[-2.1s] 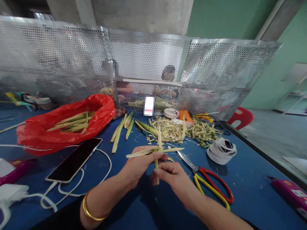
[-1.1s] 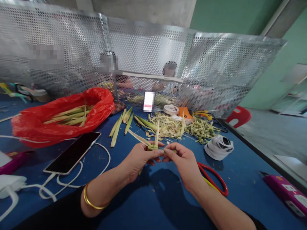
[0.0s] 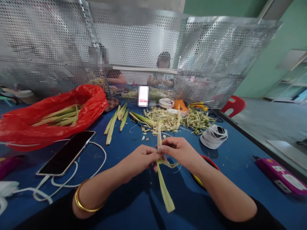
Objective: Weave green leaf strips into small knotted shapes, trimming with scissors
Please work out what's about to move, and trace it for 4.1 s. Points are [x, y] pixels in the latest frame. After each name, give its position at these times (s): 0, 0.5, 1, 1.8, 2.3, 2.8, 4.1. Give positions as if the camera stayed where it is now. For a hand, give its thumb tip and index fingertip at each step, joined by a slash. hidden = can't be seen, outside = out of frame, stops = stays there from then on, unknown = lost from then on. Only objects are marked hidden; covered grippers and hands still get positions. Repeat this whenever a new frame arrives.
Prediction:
cross-shaped woven leaf knot: [159, 157] [163, 167] [156, 147] [152, 140] stops
left hand: [166, 154]/[168, 164] [169, 166]/[161, 182] [159, 138]/[161, 149] [156, 138]/[159, 141] [157, 142]/[158, 138] [157, 141]/[156, 137] [159, 143]/[158, 147]
right hand: [159, 147]/[158, 150] [159, 147]/[159, 152] [170, 130]/[170, 133] [176, 128]/[175, 125] [153, 151]/[152, 160] [151, 155]/[151, 164] [163, 143]/[163, 146]

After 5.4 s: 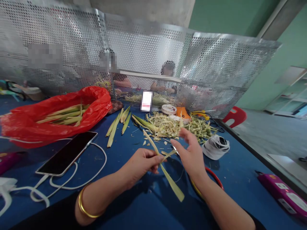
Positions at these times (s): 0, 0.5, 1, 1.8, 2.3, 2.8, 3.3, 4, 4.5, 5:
cross-shaped woven leaf knot: [161, 160] [161, 167] [162, 169] [155, 146] [153, 144] [152, 149] [158, 156] [160, 165] [163, 169] [163, 178]
left hand: [166, 156]/[164, 164] [168, 165]/[160, 177] [169, 166]/[162, 179] [160, 150]/[162, 149] [158, 146]/[156, 142] [159, 146]/[158, 149] [163, 150]/[164, 161] [166, 159]/[161, 174] [169, 169]/[164, 182] [167, 179]/[170, 188]
right hand: [172, 140]/[176, 131] [161, 160]/[161, 158] [160, 154]/[165, 158] [156, 158]/[155, 166] [156, 154]/[158, 161] [160, 152]/[161, 156] [165, 145]/[164, 151] [170, 144]/[189, 122] [160, 155]/[166, 162] [161, 152]/[164, 156]

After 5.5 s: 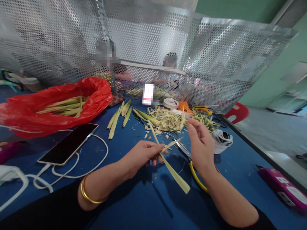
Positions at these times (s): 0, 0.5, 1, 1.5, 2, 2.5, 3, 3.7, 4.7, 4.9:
cross-shaped woven leaf knot: [161, 152] [161, 151] [156, 136] [156, 140] [158, 141] [159, 139] [163, 141] [167, 142] [155, 139] [153, 137]
left hand: [167, 145]/[169, 155] [169, 151]/[167, 159] [160, 138]/[162, 138] [161, 141]/[161, 138] [165, 143]/[165, 140] [160, 140]/[160, 138] [164, 144]/[164, 138] [163, 145]/[165, 145] [161, 137]/[161, 139] [158, 136]/[159, 138]
right hand: [189, 126]/[189, 121] [165, 141]/[165, 148] [163, 142]/[163, 144] [154, 156]/[156, 166] [165, 144]/[165, 138] [174, 135]/[172, 137] [170, 136]/[171, 142] [174, 134]/[175, 142] [163, 143]/[161, 150] [169, 139]/[173, 159]

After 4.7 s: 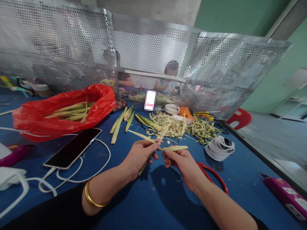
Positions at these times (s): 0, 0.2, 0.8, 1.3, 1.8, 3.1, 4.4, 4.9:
cross-shaped woven leaf knot: [157, 144] [155, 143] [158, 150] [154, 151] [155, 146] [154, 145] [161, 145] [158, 143]
left hand: [163, 143]/[163, 145] [160, 142]/[161, 144] [167, 150]/[167, 152] [161, 146]/[162, 153] [157, 148]/[162, 142] [163, 148]/[162, 141] [165, 153]/[168, 153] [164, 146]/[162, 144]
right hand: [165, 148]/[163, 156] [171, 145]/[175, 165] [165, 149]/[164, 138] [162, 157]/[159, 159] [161, 155]/[157, 155] [160, 147]/[162, 149] [168, 146]/[167, 151] [164, 146]/[166, 147]

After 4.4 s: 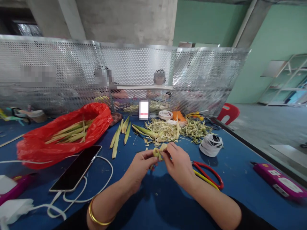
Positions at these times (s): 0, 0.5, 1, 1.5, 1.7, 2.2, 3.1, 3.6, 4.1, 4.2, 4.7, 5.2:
cross-shaped woven leaf knot: [158, 152] [155, 150] [155, 152] [156, 152] [156, 153] [159, 157] [166, 172] [158, 157] [152, 150] [150, 150] [151, 154] [155, 150]
left hand: [162, 158]/[165, 158] [160, 153]/[158, 151] [160, 153]/[158, 152] [158, 153]/[154, 155] [158, 154]/[155, 155] [158, 162]/[162, 161] [172, 170]/[165, 178] [163, 154]/[164, 157] [156, 148]/[159, 149] [153, 146]/[156, 147] [157, 147]/[157, 151] [160, 152]/[162, 156]
right hand: [164, 151]/[164, 156] [161, 152]/[162, 153] [161, 151]/[159, 154] [163, 154]/[161, 158] [164, 156]/[162, 160] [163, 156]/[162, 150] [166, 148]/[165, 152] [171, 142]/[169, 140] [150, 165]/[152, 175] [150, 170]/[151, 178] [147, 168]/[149, 181] [155, 158]/[154, 167]

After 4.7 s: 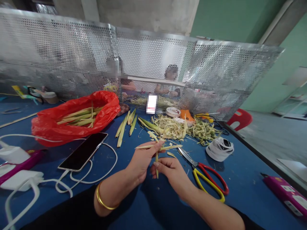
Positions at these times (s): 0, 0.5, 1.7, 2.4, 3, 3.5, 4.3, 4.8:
cross-shaped woven leaf knot: [158, 148] [163, 145] [170, 157] [168, 153] [168, 156] [166, 149] [163, 146] [165, 152]
left hand: [165, 142]/[163, 146] [168, 147]/[169, 152] [173, 159]/[175, 160] [174, 159]/[169, 149] [174, 162]/[172, 155] [169, 151]/[167, 147] [167, 148]/[166, 145] [168, 151]/[167, 155]
right hand: [153, 161]/[153, 174] [162, 152]/[160, 162] [170, 146]/[174, 151] [173, 143]/[176, 150] [172, 144]/[175, 151] [170, 144]/[173, 152] [171, 152]/[174, 160] [170, 144]/[170, 149]

